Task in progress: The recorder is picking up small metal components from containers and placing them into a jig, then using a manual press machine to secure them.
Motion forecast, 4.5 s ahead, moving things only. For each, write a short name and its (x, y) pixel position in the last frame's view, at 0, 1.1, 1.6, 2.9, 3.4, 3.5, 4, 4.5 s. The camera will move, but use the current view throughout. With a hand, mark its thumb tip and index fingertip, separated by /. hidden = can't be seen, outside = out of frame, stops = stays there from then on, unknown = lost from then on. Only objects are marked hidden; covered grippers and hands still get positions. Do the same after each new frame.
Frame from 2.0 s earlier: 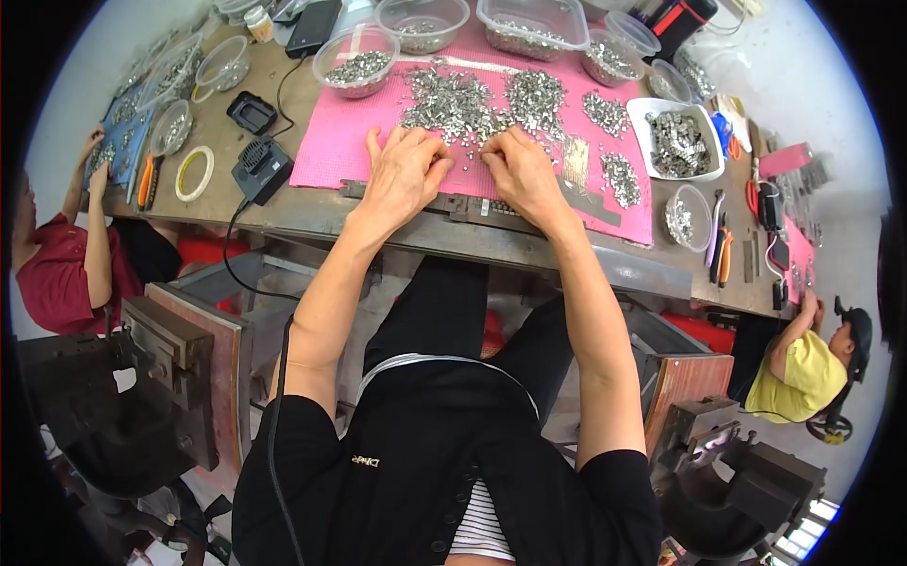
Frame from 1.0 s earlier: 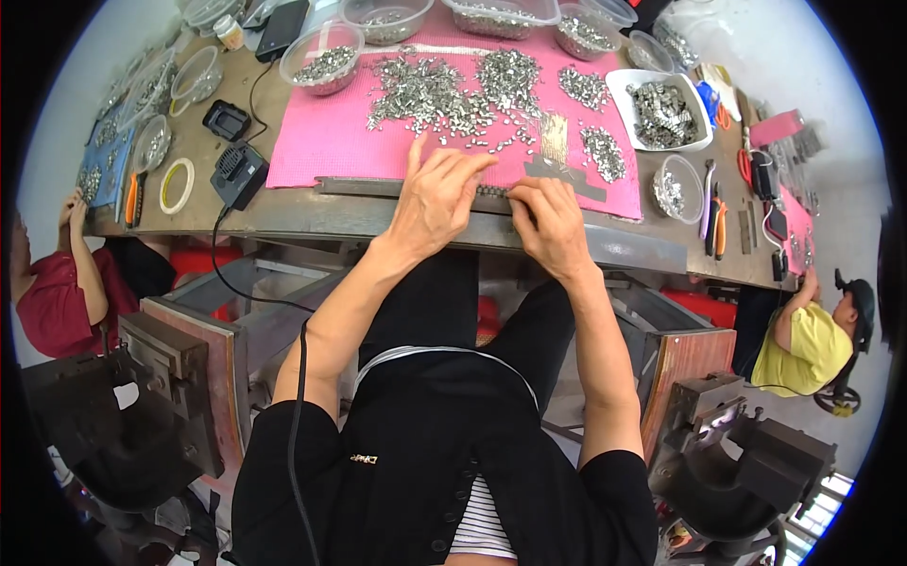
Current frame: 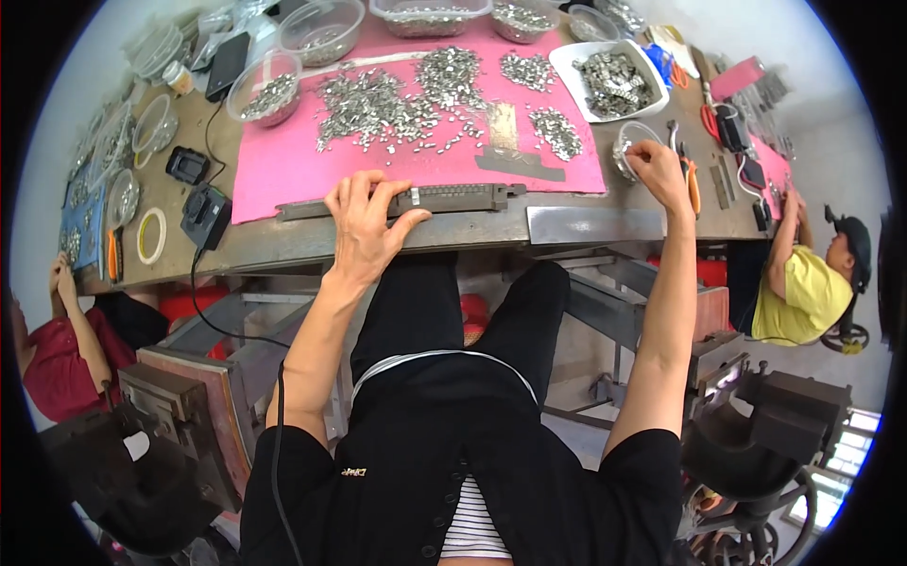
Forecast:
left hand: (425, 216)/(406, 184) (425, 215)/(406, 182) (423, 215)/(403, 183) (387, 177)/(383, 164) (398, 170)/(391, 167) (397, 170)/(389, 166) (393, 176)/(386, 170) (393, 176)/(387, 171)
right hand: (632, 156)/(632, 152) (547, 173)/(545, 164) (544, 179)/(546, 174) (502, 213)/(496, 190) (436, 161)/(423, 141) (449, 176)/(437, 162) (467, 155)/(461, 147) (443, 152)/(449, 147)

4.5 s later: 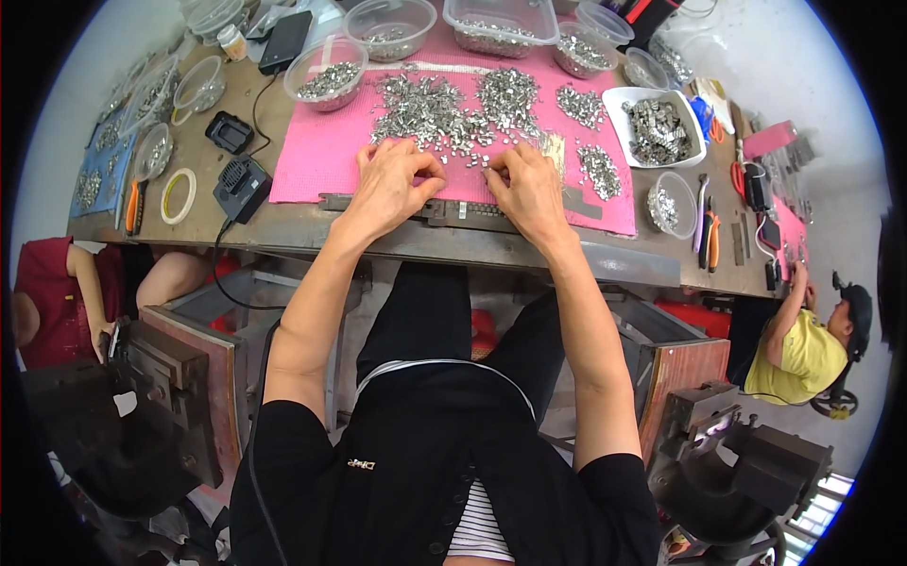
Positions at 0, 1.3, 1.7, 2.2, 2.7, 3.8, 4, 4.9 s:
left hand: (438, 184)/(433, 178) (468, 158)/(458, 154) (465, 155)/(459, 149) (463, 160)/(460, 154) (467, 178)/(461, 172) (466, 209)/(463, 203) (475, 238)/(472, 231) (467, 185)/(467, 178)
right hand: (489, 170)/(496, 166) (491, 212)/(496, 205) (493, 201)/(494, 194) (490, 182)/(498, 181) (492, 194)/(492, 188) (497, 177)/(495, 170) (498, 173)/(499, 168) (504, 164)/(504, 156)

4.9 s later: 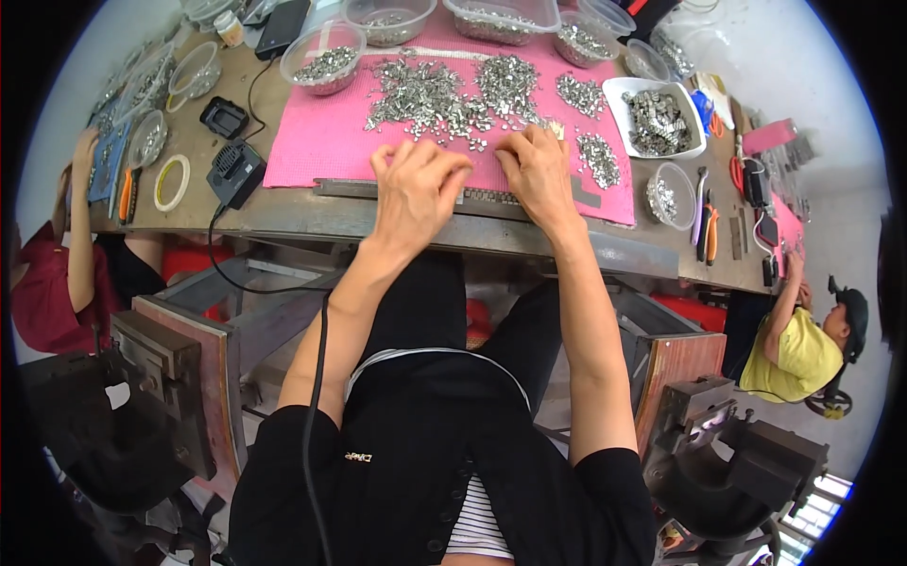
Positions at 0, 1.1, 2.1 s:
left hand: (464, 171)/(464, 163) (455, 169)/(454, 167) (490, 198)/(487, 187)
right hand: (501, 150)/(501, 143) (524, 153)/(531, 152) (506, 158)/(507, 150)

